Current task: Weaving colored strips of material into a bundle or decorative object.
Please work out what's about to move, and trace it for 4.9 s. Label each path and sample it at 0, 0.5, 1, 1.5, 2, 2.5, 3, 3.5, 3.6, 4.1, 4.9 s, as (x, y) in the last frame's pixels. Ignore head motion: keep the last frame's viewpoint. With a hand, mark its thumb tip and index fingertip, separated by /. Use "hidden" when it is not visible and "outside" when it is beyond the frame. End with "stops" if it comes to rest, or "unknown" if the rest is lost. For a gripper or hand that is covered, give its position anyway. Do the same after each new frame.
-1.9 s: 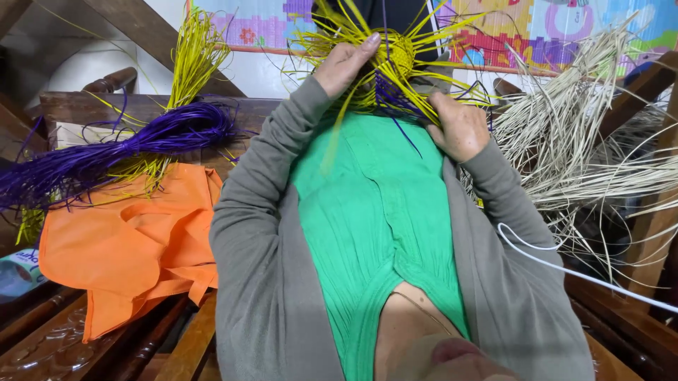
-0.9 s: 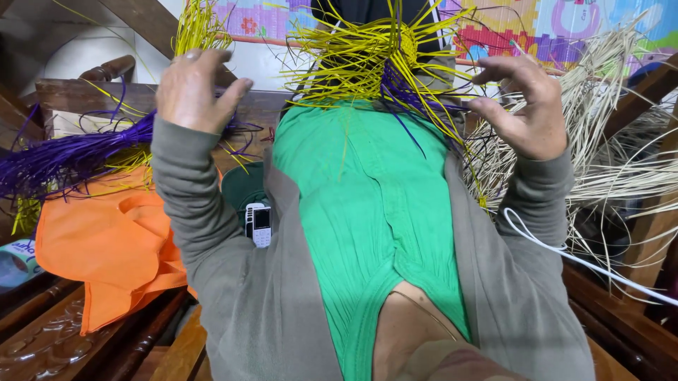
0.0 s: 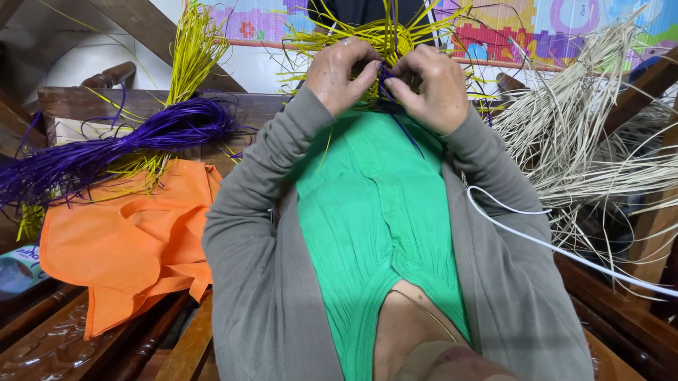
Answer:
yellow and purple woven piece: (388, 51) (390, 53) (389, 51) (379, 56) (368, 56) stops
bundle of purple strips: (121, 145) (121, 145) (121, 145) (121, 145) (121, 145) (112, 150) (125, 162) (141, 173) (142, 174) (155, 179) (157, 161)
left hand: (377, 65)/(375, 65) (375, 65)/(371, 66) (398, 58)/(363, 72) (386, 39)/(402, 50) (192, 42)/(177, 50) (189, 94)/(169, 96) (209, 112)/(198, 123) (171, 69)/(177, 102) (181, 77)/(192, 97) (201, 105)/(199, 132) (254, 139)/(236, 166)
right hand: (390, 82)/(399, 77) (577, 34)/(517, 58) (367, 112)/(402, 93) (385, 108)/(396, 94) (451, 77)/(438, 72) (456, 70)/(451, 70) (461, 57)/(465, 58) (356, 100)/(359, 95) (338, 113)/(338, 105) (313, 120)/(309, 103) (302, 121)/(306, 109)

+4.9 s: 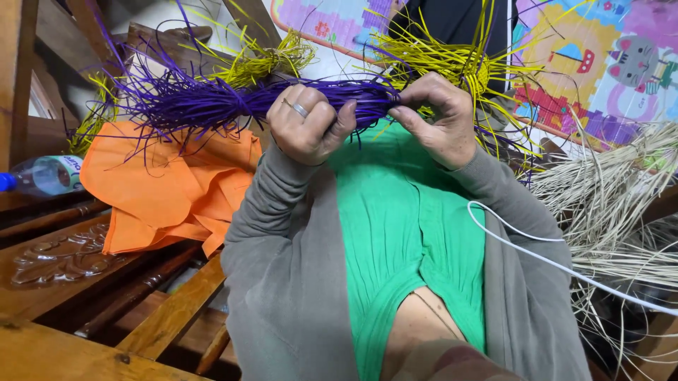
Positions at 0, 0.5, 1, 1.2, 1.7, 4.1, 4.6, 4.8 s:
yellow and purple woven piece: (466, 70) (466, 70) (466, 70) (466, 70) (497, 84) (466, 74) (493, 67) (488, 71)
bundle of purple strips: (252, 103) (255, 102) (208, 113) (174, 114) (164, 79) stops
left hand: (357, 105)/(325, 126) (354, 103)/(326, 123) (286, 55)/(271, 78) (258, 53)/(233, 59) (308, 87)/(294, 85) unknown
right hand: (390, 108)/(396, 98) (396, 109)/(397, 109) (453, 88)/(449, 77) (450, 110)/(506, 62) (463, 116)/(536, 83) (450, 116)/(485, 73) (486, 107)/(519, 78) (472, 126)/(498, 94)

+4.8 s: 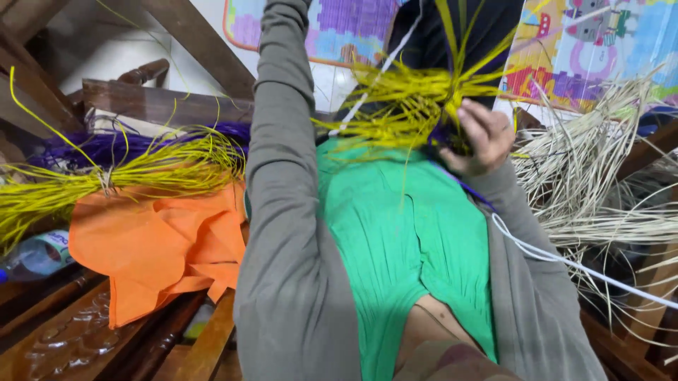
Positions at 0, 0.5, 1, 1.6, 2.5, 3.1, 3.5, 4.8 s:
yellow and purple woven piece: (440, 101) (433, 82) (435, 59) (444, 49) (439, 83) (434, 109) stops
single purple strip: hidden hidden hidden outside outside outside (516, 155) (459, 120)
right hand: (437, 141)/(455, 111) (438, 154)/(455, 115) (440, 139)/(456, 99) (443, 123)/(458, 83) (445, 130)/(454, 96) (518, 133)/(524, 127) (488, 160)/(491, 151) (465, 130)/(463, 131)

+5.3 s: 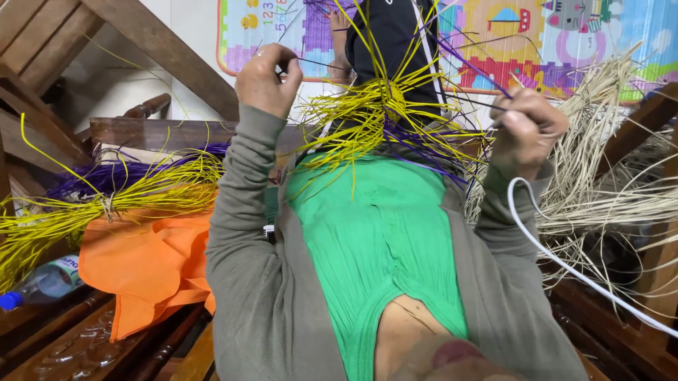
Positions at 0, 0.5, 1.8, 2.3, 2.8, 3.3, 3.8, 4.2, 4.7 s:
single purple strip: (466, 64) (427, 87) (393, 122) (384, 114) (338, 151) (380, 154) (426, 157) (421, 143) (423, 100)
left hand: (292, 60)/(294, 64) (250, 67)/(248, 71) (376, 149)/(361, 164) (272, 197)/(271, 204) (54, 276)/(57, 282) (110, 261)/(104, 276) (422, 172)/(415, 170) (406, 145)/(398, 141) (344, 117)/(339, 125)
right hand: (504, 115)/(498, 121) (602, 114)/(588, 126) (418, 93)/(414, 93) (488, 51)/(484, 52) (510, 64)/(507, 67) (528, 77)/(530, 75) (426, 145)/(417, 149) (452, 134)/(442, 130) (529, 62)/(536, 42)

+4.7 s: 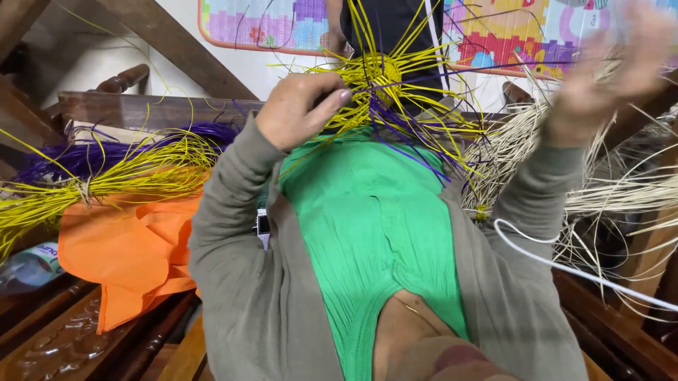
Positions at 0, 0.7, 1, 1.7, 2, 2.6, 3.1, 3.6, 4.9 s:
yellow and purple woven piece: (371, 78) (371, 78) (371, 78) (371, 78) (369, 83) (378, 78) (375, 85) (374, 85) (383, 88)
single purple strip: (434, 76) (356, 74) (354, 74) (356, 77) (367, 76) (378, 74) (373, 92) (361, 92) (354, 102)
left hand: (348, 93)/(341, 101) (287, 83)/(283, 92) (268, 93)/(266, 102) (262, 70)/(254, 46) (351, 78)/(334, 76) (373, 77)/(373, 80) (363, 101)/(351, 101) (344, 111)/(334, 115) (297, 131)/(292, 110)
right hand: (553, 36)/(564, 13) (418, 67)/(423, 63) (432, 55)/(436, 52) (398, 72)/(391, 72) (383, 74)/(378, 66) (397, 68)/(387, 50) (385, 85)/(381, 78) (382, 79)/(376, 71) (392, 81)/(390, 77)

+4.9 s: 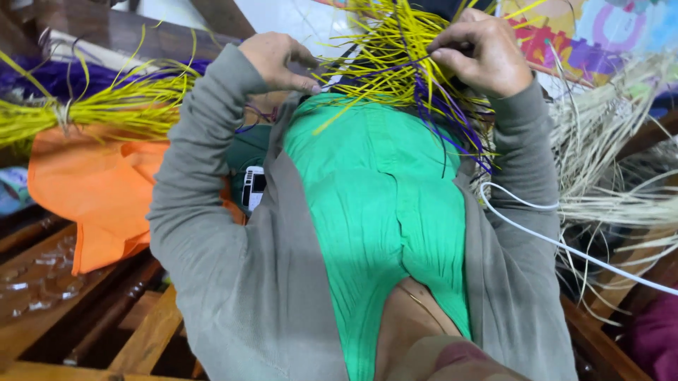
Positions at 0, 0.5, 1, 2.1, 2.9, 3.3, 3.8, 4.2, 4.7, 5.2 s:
yellow and purple woven piece: (411, 58) (421, 61) (422, 59) (422, 57) (428, 58) (430, 57) (432, 60) (438, 63) (434, 57) (438, 47)
single purple strip: (387, 69) (402, 46) (401, 47) (403, 46) (403, 47) (403, 48) (404, 51) hidden hidden hidden
left hand: (318, 91)/(314, 66) (426, 68)/(428, 64) (425, 67)/(419, 71) (424, 62)/(428, 60) (428, 60)/(423, 67) (428, 59)/(424, 65) (429, 61)/(412, 74) (433, 68)/(431, 67) (432, 68)/(429, 67) (432, 40)/(420, 47)
right hand: (433, 51)/(432, 47) (436, 59)/(434, 51) (441, 65)/(443, 61) (444, 53)/(444, 50) (449, 54)/(450, 52) (450, 54)/(452, 51) (441, 85)/(443, 84) (474, 56)/(466, 52) (450, 54)/(456, 57) (428, 102)/(435, 112)

